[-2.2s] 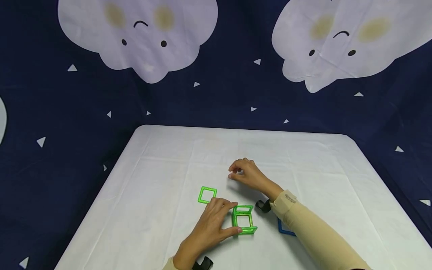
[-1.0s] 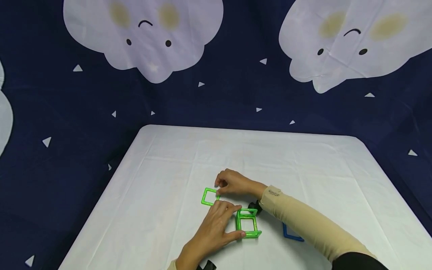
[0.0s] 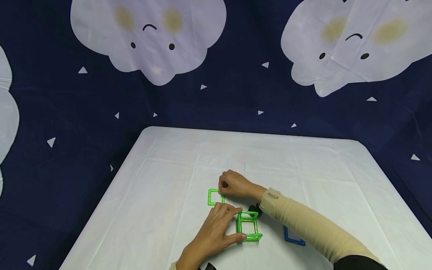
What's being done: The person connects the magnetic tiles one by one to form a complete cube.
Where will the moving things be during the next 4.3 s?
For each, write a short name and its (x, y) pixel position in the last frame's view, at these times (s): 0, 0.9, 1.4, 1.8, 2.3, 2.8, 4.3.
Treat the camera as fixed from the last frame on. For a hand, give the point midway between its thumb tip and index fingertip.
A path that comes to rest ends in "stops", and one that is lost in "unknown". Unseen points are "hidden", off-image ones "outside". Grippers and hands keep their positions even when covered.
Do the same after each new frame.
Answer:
green square magnetic tile: (216, 197) (216, 194) (218, 186) (227, 182) (238, 181) (249, 186) (266, 211)
right hand: (220, 192) (219, 188) (224, 181) (232, 179) (245, 180) (256, 186) (273, 214)

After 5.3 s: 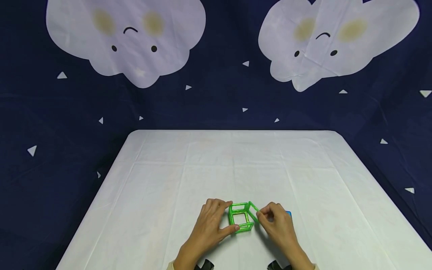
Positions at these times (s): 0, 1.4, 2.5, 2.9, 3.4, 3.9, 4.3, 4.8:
right hand: (260, 215) (259, 215) (288, 214) (290, 216) (290, 219) stops

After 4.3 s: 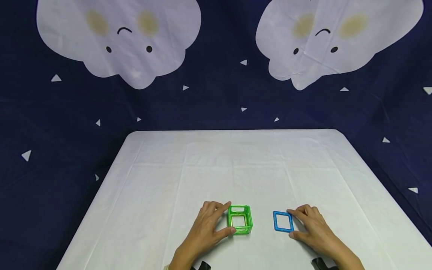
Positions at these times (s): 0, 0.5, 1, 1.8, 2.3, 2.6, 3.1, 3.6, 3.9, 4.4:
blue square magnetic tile: (283, 221) (283, 222) (280, 217) (264, 207) (251, 209) (246, 210) (241, 212) (240, 215) stops
right hand: (289, 223) (289, 224) (285, 220) (270, 210) (257, 212) (253, 213) (248, 215) stops

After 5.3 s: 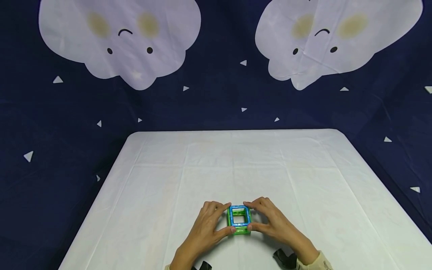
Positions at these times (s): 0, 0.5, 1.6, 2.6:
left hand: (234, 217) (234, 217) (207, 195) (204, 195)
right hand: (246, 217) (250, 211) (267, 196) (267, 197)

